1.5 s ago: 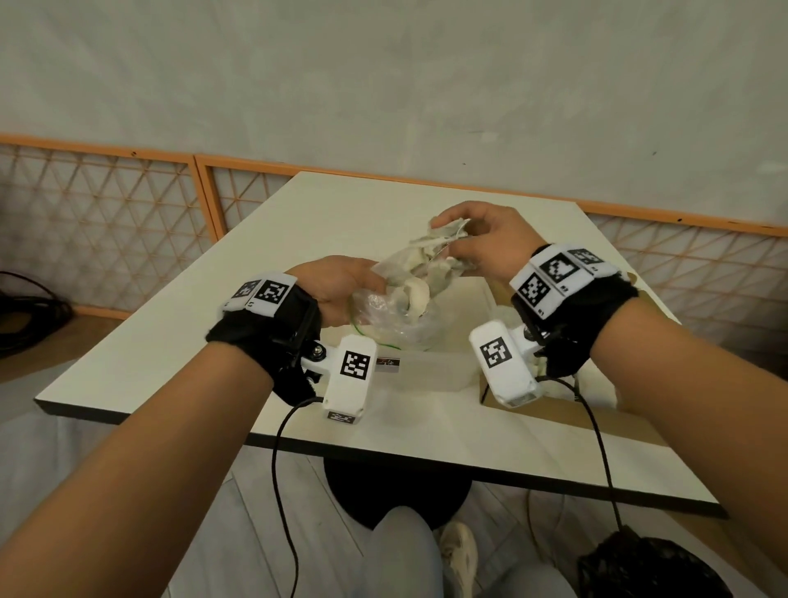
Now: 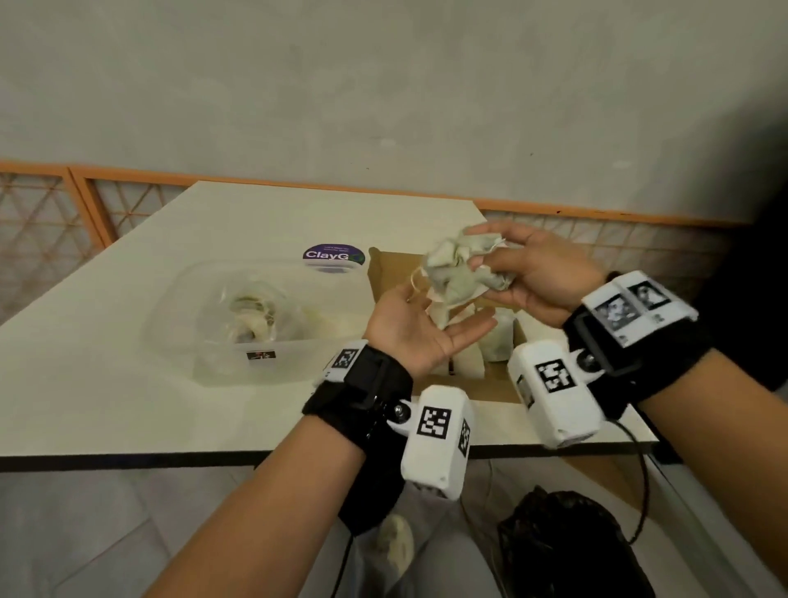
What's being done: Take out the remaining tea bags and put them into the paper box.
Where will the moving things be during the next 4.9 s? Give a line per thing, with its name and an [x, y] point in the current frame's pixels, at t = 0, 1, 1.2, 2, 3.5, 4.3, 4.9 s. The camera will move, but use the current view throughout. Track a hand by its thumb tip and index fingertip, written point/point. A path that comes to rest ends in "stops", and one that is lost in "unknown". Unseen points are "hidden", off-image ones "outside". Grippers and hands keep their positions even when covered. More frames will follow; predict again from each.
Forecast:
bunch of tea bags: [458, 271] [351, 363] [324, 377] [340, 382] [339, 376] stops
white tea bag: hidden hidden hidden [353, 344] [496, 354] [493, 341] [492, 331]
left hand: [421, 275]/[463, 275] [360, 324]/[380, 319] [328, 345]/[344, 342] [326, 338]/[361, 339] [340, 352]/[339, 342] [331, 334]/[341, 336] [334, 335]/[353, 335]
right hand: [468, 261]/[465, 232] [524, 369]/[527, 345] [449, 372]/[453, 345] [372, 326]/[371, 333] [497, 344]/[497, 343] [405, 347]/[409, 330] [380, 371]/[381, 344]

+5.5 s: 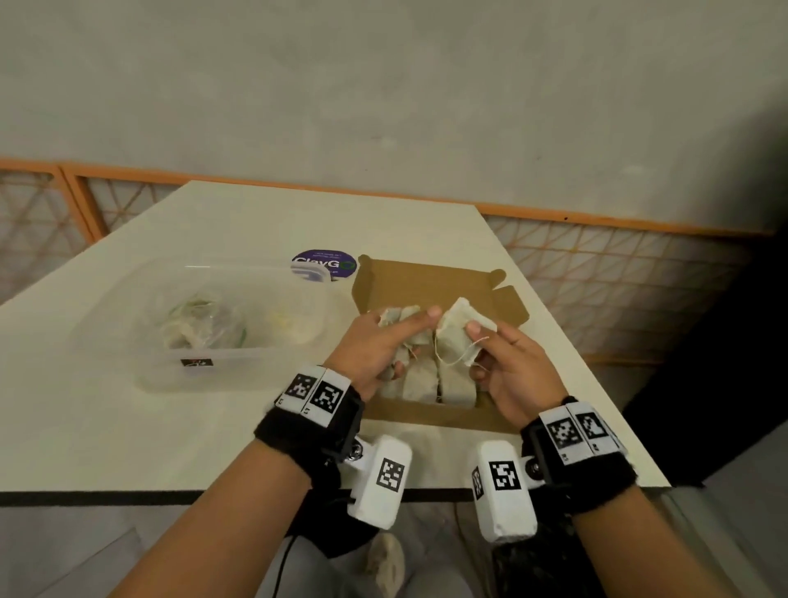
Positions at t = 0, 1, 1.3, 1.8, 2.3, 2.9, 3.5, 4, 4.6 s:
bunch of tea bags: [404, 330] [319, 384] [310, 390] [315, 393] [312, 391] [314, 395] [327, 389] [325, 393] [316, 396]
white tea bag: [461, 330] [373, 373] [374, 358] [375, 369] stops
white tea bag: hidden hidden hidden hidden hidden [288, 387] [327, 395] [410, 375] [446, 403]
left hand: [445, 305]/[433, 321] [320, 339]/[335, 338] [314, 346]/[323, 348] [310, 351]/[325, 354] [299, 349]/[321, 353] [303, 350]/[342, 353] [356, 369]/[349, 361] [335, 359]/[337, 366] [321, 362]/[320, 362]
right hand: [467, 326]/[458, 320] [375, 388]/[387, 384] [378, 369]/[380, 367] [377, 370]/[389, 351] [355, 380]/[358, 359] [328, 383]/[319, 361] [364, 370]/[360, 344] [427, 338]/[437, 338] [462, 344]/[461, 347]

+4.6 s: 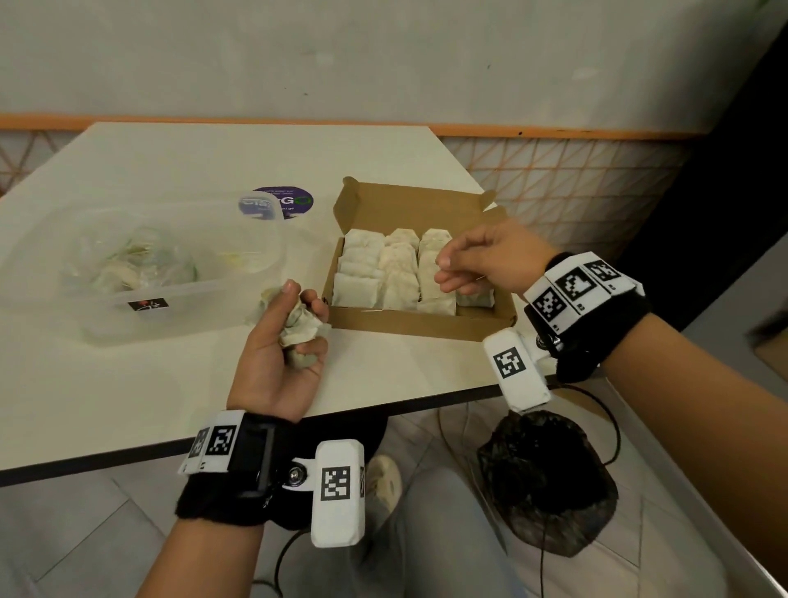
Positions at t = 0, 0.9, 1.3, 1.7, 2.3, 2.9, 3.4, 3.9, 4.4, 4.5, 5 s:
bunch of tea bags: [298, 325] [297, 326] [294, 326] [291, 322] [299, 323] [344, 264] [382, 250] [385, 268] [378, 268] [369, 261] [310, 262]
white tea bag: [437, 302] [439, 299] [443, 324] stops
white tea bag: hidden hidden hidden hidden hidden hidden [397, 227] [424, 240] [417, 262] [413, 261] [368, 314]
left hand: [297, 288]/[295, 292] [297, 288]/[295, 294] [274, 288]/[289, 293] [269, 294]/[299, 285] [284, 295]/[313, 291] [338, 228]/[350, 231] [396, 227]/[395, 237] [421, 245]/[417, 242] [409, 242]/[407, 246] [394, 229]/[393, 236] [302, 215]/[306, 212]
right hand: [438, 258]/[437, 261] [439, 287]/[436, 270] [431, 327]/[428, 320] [396, 302]/[391, 288] [385, 325]/[385, 313] [410, 323]/[401, 314] [421, 244]/[422, 221] [442, 230]/[436, 236] [415, 259]/[415, 250] [418, 257]/[421, 252] [377, 324]/[379, 314]

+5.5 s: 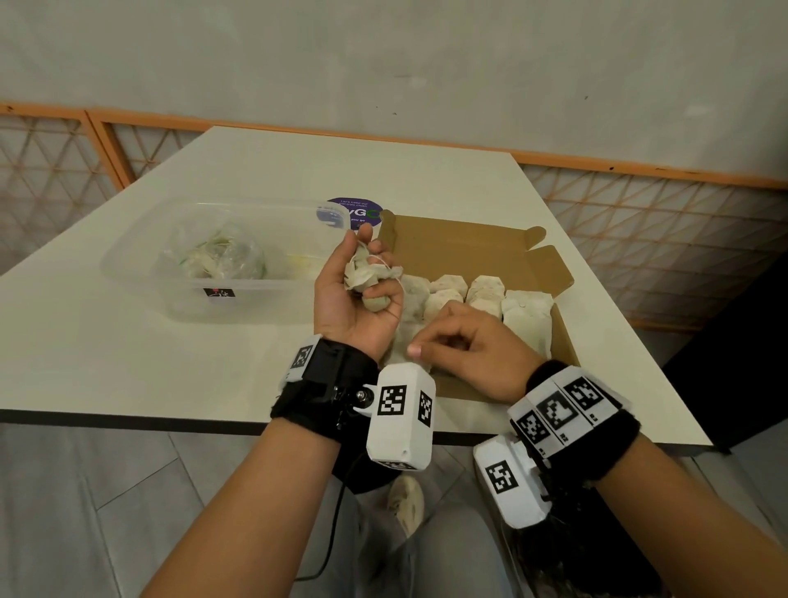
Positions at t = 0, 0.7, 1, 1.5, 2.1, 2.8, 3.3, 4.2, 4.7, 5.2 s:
bunch of tea bags: [372, 274] [426, 306] [432, 295] [431, 276] [420, 280] [417, 265] [347, 297] [377, 285] [378, 291] [397, 293]
white tea bag: hidden [449, 287] [471, 283] [513, 254] [474, 276] [465, 263] [455, 272] [537, 347] [531, 344] [519, 327]
left hand: [364, 236]/[375, 231] [436, 250]/[454, 278] [467, 262]/[482, 272] [451, 276]/[451, 268] [455, 262]/[461, 268] [458, 278]/[455, 265] [375, 282]/[380, 283] [403, 256]/[408, 254] [401, 256]/[408, 256] [414, 256]/[420, 258]
right hand: [408, 348]/[408, 346] [458, 286]/[460, 289] [484, 270]/[484, 277] [519, 257]/[511, 249] [484, 264]/[487, 275] [451, 272]/[459, 231] [447, 263]/[456, 258] [530, 339]/[520, 328] [531, 307]/[519, 299] [524, 349]/[514, 348]

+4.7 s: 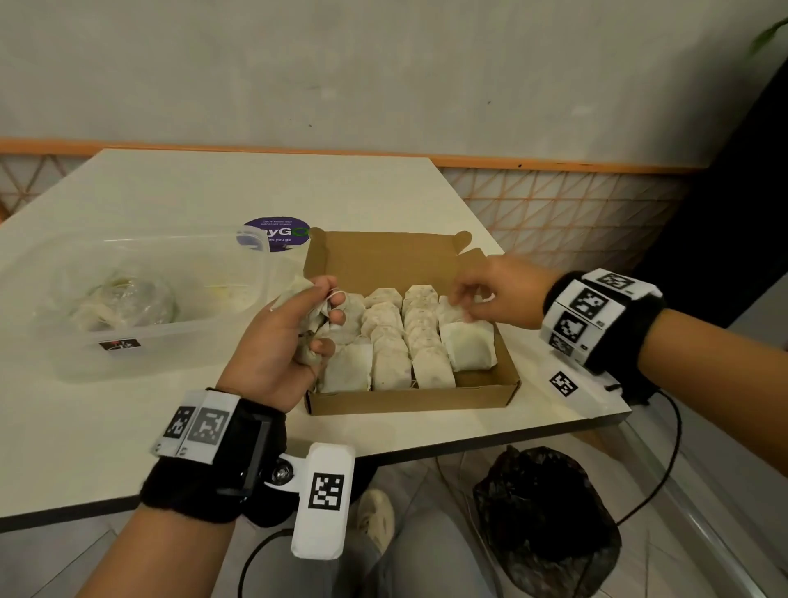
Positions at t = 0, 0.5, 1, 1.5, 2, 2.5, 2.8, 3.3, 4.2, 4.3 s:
bunch of tea bags: [309, 318] [330, 317] [382, 297] [387, 295] [382, 293] [360, 300] [351, 299] [370, 303] hidden hidden
white tea bag: [469, 345] [455, 331] [461, 336] [470, 344] [470, 344] hidden hidden hidden hidden hidden
white tea bag: hidden hidden [407, 318] [422, 282] [434, 312] [471, 344] [469, 346] [459, 339] [473, 346] [473, 346]
left hand: [328, 278]/[336, 278] [343, 276]/[349, 278] [370, 269]/[411, 274] [424, 274]/[420, 282] [421, 310]/[417, 304] [401, 303]/[398, 297] [390, 297]/[392, 297] [374, 252]/[396, 280] [397, 265]/[402, 276] [402, 271]/[402, 274]
right hand: [464, 310]/[452, 303] [462, 351]/[454, 351] [392, 328]/[389, 310] [428, 305]/[426, 248] [444, 303]/[445, 293] [470, 328]/[471, 320] [480, 321]/[474, 317] [460, 346]/[453, 350] [422, 286]/[430, 280] [417, 279]/[422, 271]

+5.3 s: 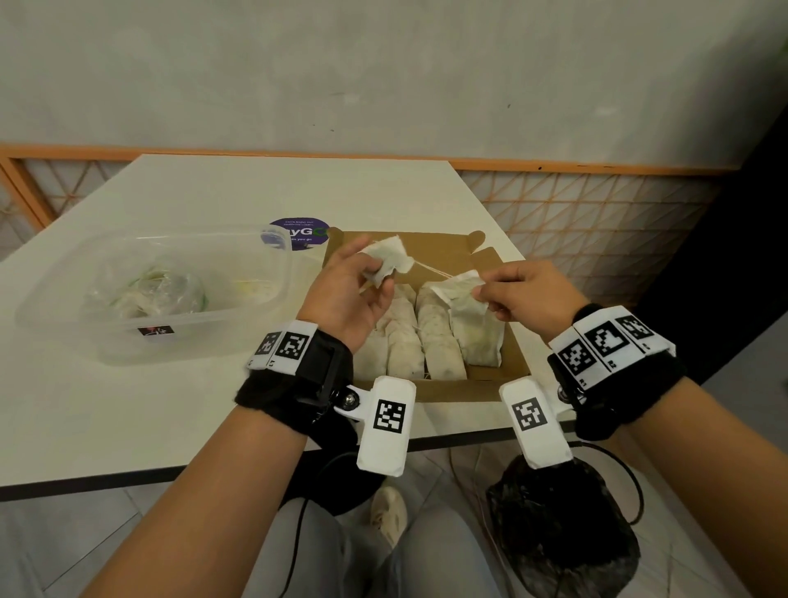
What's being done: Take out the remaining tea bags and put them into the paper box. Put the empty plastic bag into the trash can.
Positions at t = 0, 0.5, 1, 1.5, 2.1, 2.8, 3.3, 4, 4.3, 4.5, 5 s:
white tea bag: [458, 291] [469, 288] [423, 253] [426, 260] [406, 272] [492, 318] [484, 351] [477, 342] [473, 340] [474, 345] hidden
left hand: [379, 263]/[378, 238] [356, 255]/[349, 230] [415, 251]/[424, 241] [424, 255]/[435, 250] [403, 260]/[410, 249] [377, 266]/[374, 255] [324, 329]/[335, 277] [321, 329]/[333, 281] [327, 329]/[338, 282] [323, 266]/[324, 244] [92, 248]/[96, 249]
right hand: [471, 290]/[473, 285] [481, 283]/[480, 283] [441, 249]/[429, 250] [444, 249]/[445, 238] [465, 281]/[468, 285] [497, 307]/[499, 303] [482, 332]/[480, 323] [470, 363]/[470, 372] [478, 355]/[468, 356] [462, 305]/[451, 301] [163, 265]/[198, 279]

